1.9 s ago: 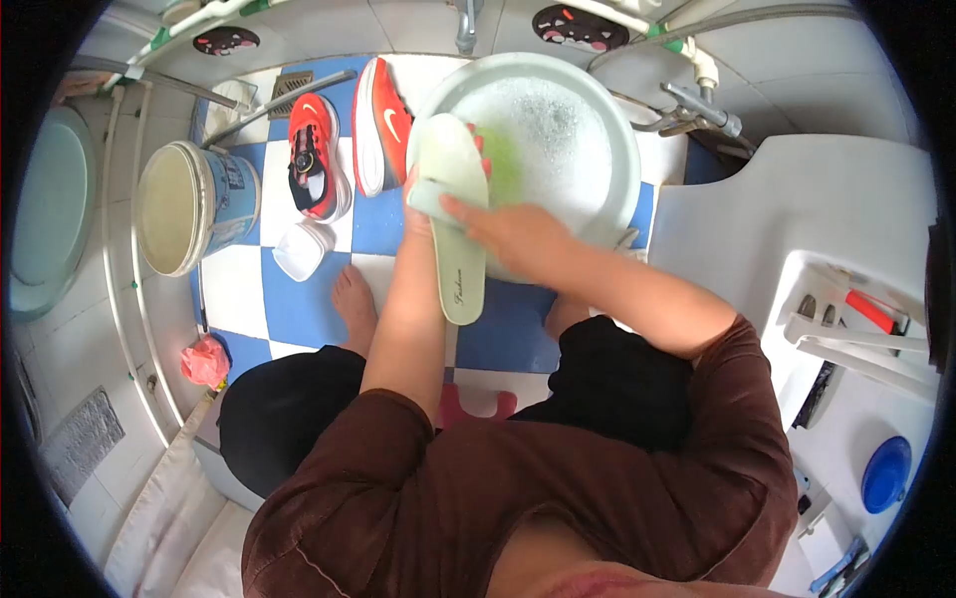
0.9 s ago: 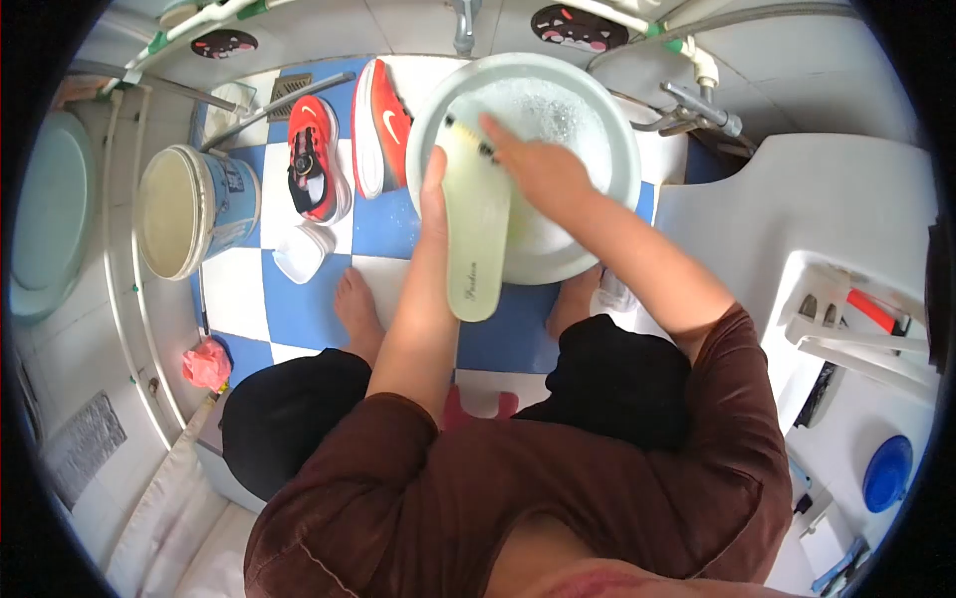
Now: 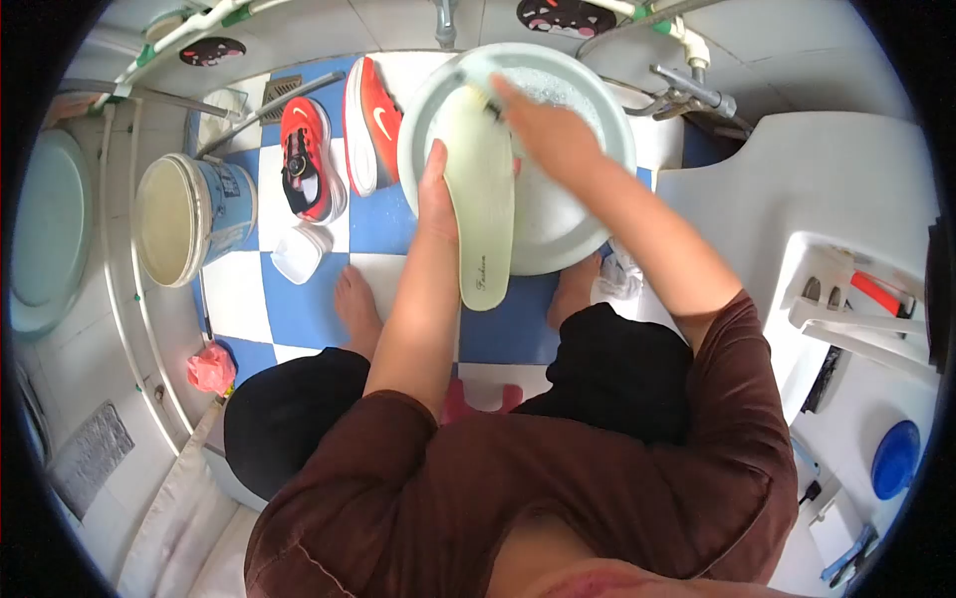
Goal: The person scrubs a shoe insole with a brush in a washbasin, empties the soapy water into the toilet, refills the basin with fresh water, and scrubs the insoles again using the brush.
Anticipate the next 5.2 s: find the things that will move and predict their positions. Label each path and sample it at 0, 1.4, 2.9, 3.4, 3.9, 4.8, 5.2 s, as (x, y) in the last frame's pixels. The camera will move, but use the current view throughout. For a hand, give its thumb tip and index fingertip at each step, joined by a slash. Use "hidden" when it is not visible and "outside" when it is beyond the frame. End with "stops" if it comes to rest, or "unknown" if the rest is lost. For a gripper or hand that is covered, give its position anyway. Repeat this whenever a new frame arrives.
pale green shoe insole: (481, 202) (508, 222) hidden hidden (564, 154) stops
pale green shoe insole: hidden hidden (531, 124) (486, 175) (484, 215) (487, 199) (472, 189)
gray-green scrub brush: (488, 90) (488, 121) (572, 116) (486, 153) (463, 187) (474, 131) (462, 160)
left hand: (433, 143)/(488, 130) (499, 152)/(493, 142) (519, 116)/(516, 106) (432, 123)/(473, 120) (428, 157)/(473, 137) (438, 143)/(478, 132) (430, 131)/(467, 122)
right hand: (514, 125)/(499, 90) (509, 147)/(493, 116) (582, 131)/(585, 106) (504, 177)/(493, 139) (490, 203)/(467, 176) (485, 147)/(477, 119) (487, 180)/(474, 142)

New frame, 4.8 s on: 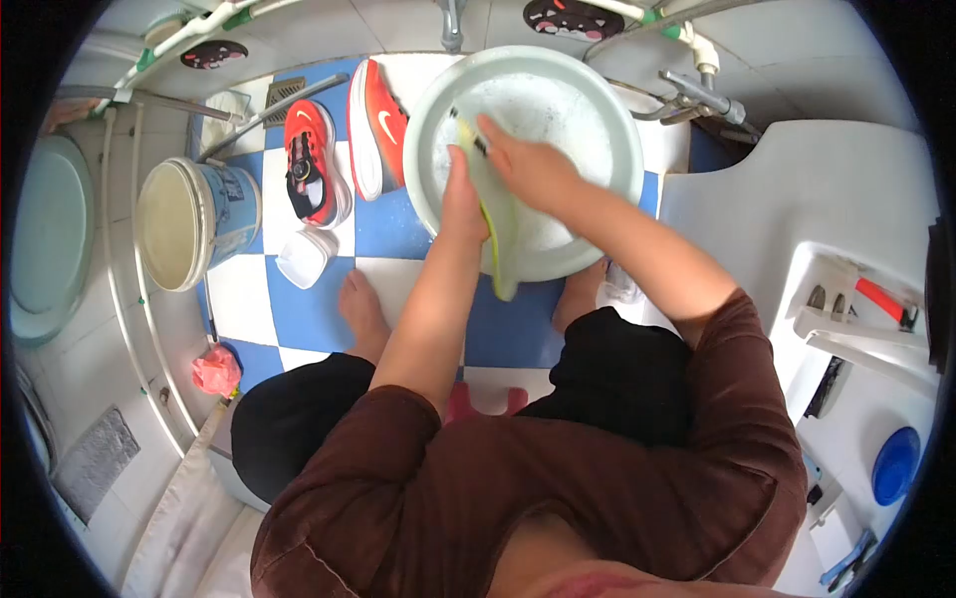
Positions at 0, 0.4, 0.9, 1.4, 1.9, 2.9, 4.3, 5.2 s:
pale green shoe insole: (494, 209) (481, 198) (495, 207) (497, 192) (476, 192) (504, 209) (490, 207) (494, 202)
gray-green scrub brush: (481, 138) (469, 167) (492, 137) (503, 113) (474, 162) (503, 117) (499, 134) (493, 136)
left hand: (444, 149)/(485, 137) (436, 137)/(473, 128) (451, 142)/(488, 134) (451, 139)/(488, 131) (416, 133)/(477, 119) (467, 144)/(504, 140) (460, 145)/(500, 133) (443, 139)/(494, 127)
right hand: (493, 154)/(484, 125) (494, 188)/(481, 149) (509, 166)/(505, 125) (519, 147)/(514, 104) (501, 204)/(483, 158) (522, 159)/(510, 120) (523, 168)/(511, 128) (508, 169)/(495, 130)

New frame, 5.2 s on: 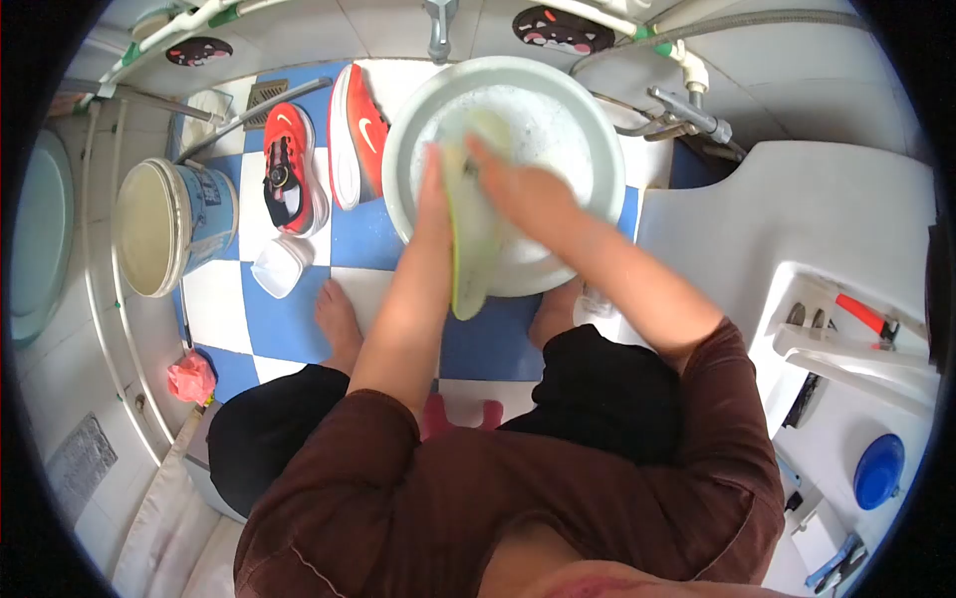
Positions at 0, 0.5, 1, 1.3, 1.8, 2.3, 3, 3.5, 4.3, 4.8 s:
pale green shoe insole: (474, 217) (455, 216) (486, 219) (484, 206) (473, 206) (472, 216) (493, 206) (513, 168) (482, 204) (485, 188)
gray-green scrub brush: (475, 149) (451, 189) (495, 117) (504, 119) (473, 145) (479, 166) (499, 127) (524, 95) (462, 141) (477, 130)
left hand: (424, 151)/(476, 140) (424, 149)/(468, 143) (442, 152)/(480, 146) (441, 149)/(480, 138) (439, 144)/(477, 133) (436, 146)/(488, 137) (462, 151)/(497, 143) (466, 135)/(512, 121) (462, 132)/(498, 117) (460, 128)/(489, 110)
right hand: (489, 185)/(477, 144) (484, 204)/(470, 160) (507, 167)/(504, 118) (518, 152)/(516, 105) (495, 184)/(488, 135) (500, 206)/(486, 159) (514, 158)/(508, 122) (535, 124)/(533, 83) (488, 183)/(470, 137) (498, 172)/(489, 120)

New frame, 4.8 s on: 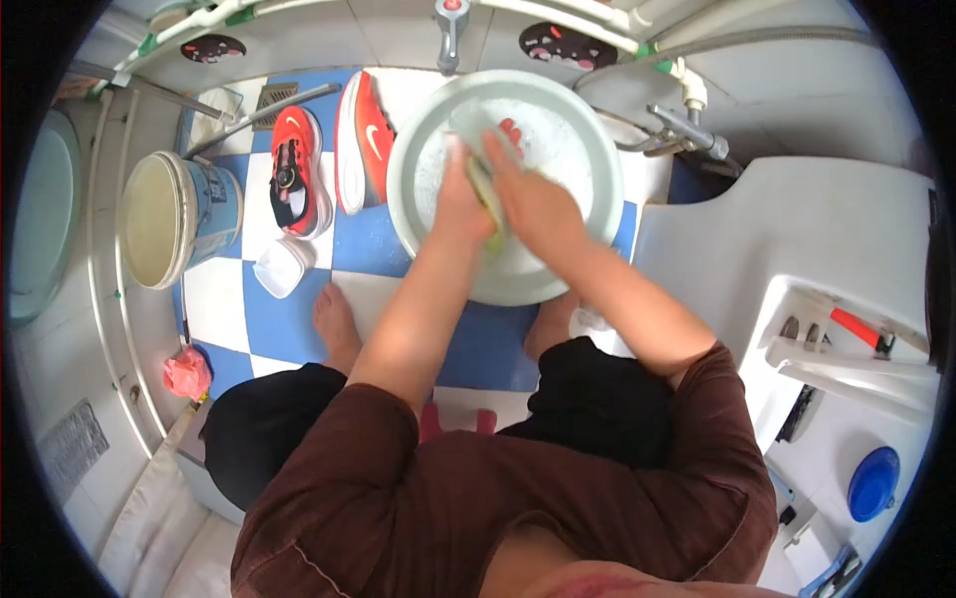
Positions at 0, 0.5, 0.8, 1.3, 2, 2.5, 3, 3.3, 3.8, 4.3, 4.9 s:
pale green shoe insole: (487, 197) (498, 178) (482, 181) (458, 200) (495, 211) (468, 245) (481, 228) (483, 227) (470, 218) (475, 221) (465, 217)
gray-green scrub brush: (481, 141) (530, 124) (440, 215) (470, 176) (497, 140) (465, 184) (473, 152) (470, 144) (465, 164) (473, 177) (467, 212)
left hand: (465, 139)/(493, 122) (452, 140)/(467, 107) (472, 172)/(488, 154) (442, 158)/(476, 141) (454, 167)/(488, 157) (424, 141)/(465, 119) (455, 143)/(484, 127) (457, 139)/(484, 124) (432, 133)/(472, 117) (428, 141)/(466, 123) (419, 134)/(462, 114)
right hand: (500, 183)/(493, 131) (519, 159)/(508, 152) (473, 240)/(462, 214) (491, 208)/(474, 172) (507, 175)/(503, 140) (483, 218)/(470, 179) (489, 195)/(478, 155) (488, 191)/(475, 151) (492, 199)/(478, 155) (504, 221)/(485, 175) (493, 230)/(474, 185)

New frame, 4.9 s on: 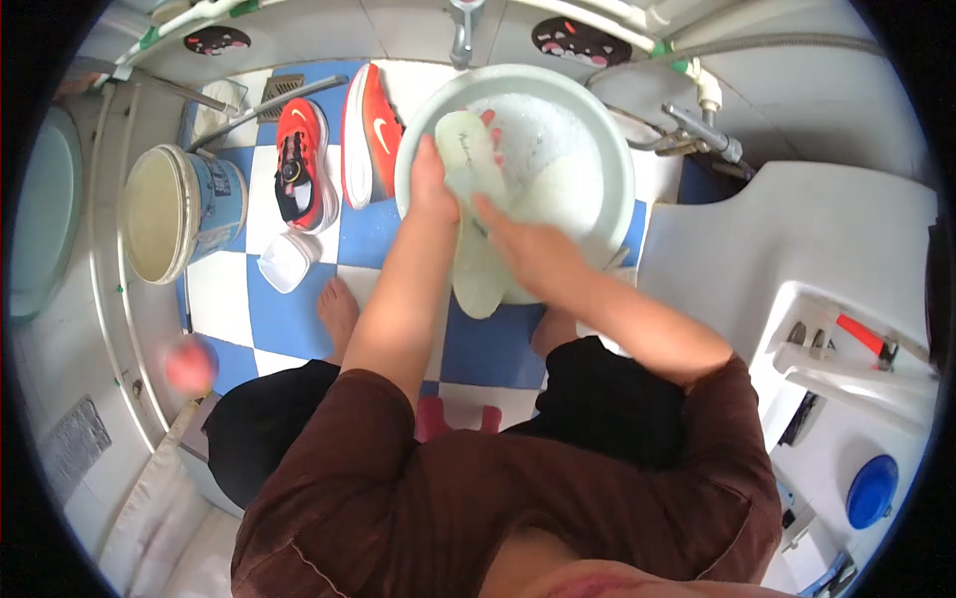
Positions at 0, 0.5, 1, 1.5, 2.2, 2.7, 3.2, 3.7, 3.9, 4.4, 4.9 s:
pale green shoe insole: (475, 214) (504, 209) (485, 212) (522, 189) (480, 178) (511, 180) (471, 159) (496, 172) (505, 166) (498, 197) (485, 200)
gray-green scrub brush: (478, 209) (491, 134) (484, 170) (533, 116) (483, 197) (520, 143) (462, 196) (505, 158) (520, 139) (511, 138) (498, 158)
left hand: (430, 128)/(473, 108) (460, 138)/(507, 122) (435, 123)/(481, 108) (478, 137)/(517, 131) (436, 146)/(489, 133) (461, 158)/(511, 155) (426, 147)/(481, 132) (466, 151)/(500, 143) (468, 156)/(510, 151) (475, 149)/(513, 147) (470, 149)/(514, 143)
right hand: (505, 228)/(486, 182) (518, 171)/(503, 126) (520, 201)/(502, 154) (541, 160)/(546, 109) (516, 228)/(496, 191) (545, 185)/(533, 141) (513, 229)/(486, 181) (525, 206)/(513, 157) (538, 189)/(529, 143) (525, 192)/(515, 147) (525, 194)/(511, 153)

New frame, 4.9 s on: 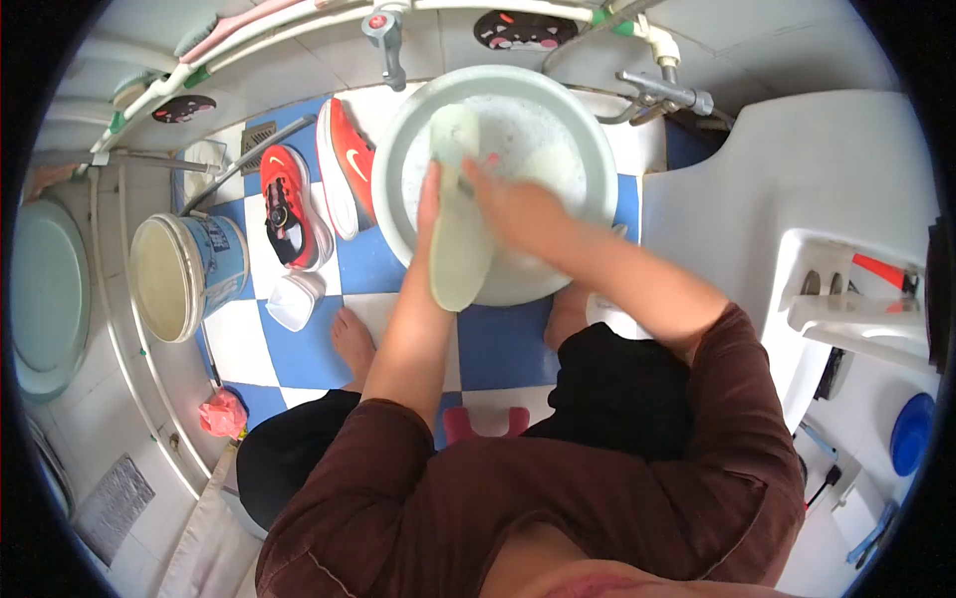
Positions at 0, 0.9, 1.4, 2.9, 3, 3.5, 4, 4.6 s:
pale green shoe insole: (459, 209) (449, 229) (479, 230) (462, 194) (463, 187) (461, 172) (482, 190) (463, 176)
gray-green scrub brush: (460, 166) (448, 196) (480, 158) (473, 194) (460, 219) (459, 218) (479, 155) (467, 188)
left hand: (432, 163)/(476, 147) (403, 162)/(443, 137) (446, 165)/(475, 149) (427, 187)/(470, 171) (419, 188)/(463, 169) (409, 180)/(464, 155) (446, 173)/(483, 161) (396, 162)/(437, 145)
right hand: (494, 196)/(473, 158) (483, 236)/(457, 197) (509, 200)/(491, 156) (502, 221)/(479, 192) (498, 248)/(476, 221) (493, 226)/(476, 196) (505, 181)/(492, 149) (488, 205)/(485, 186)

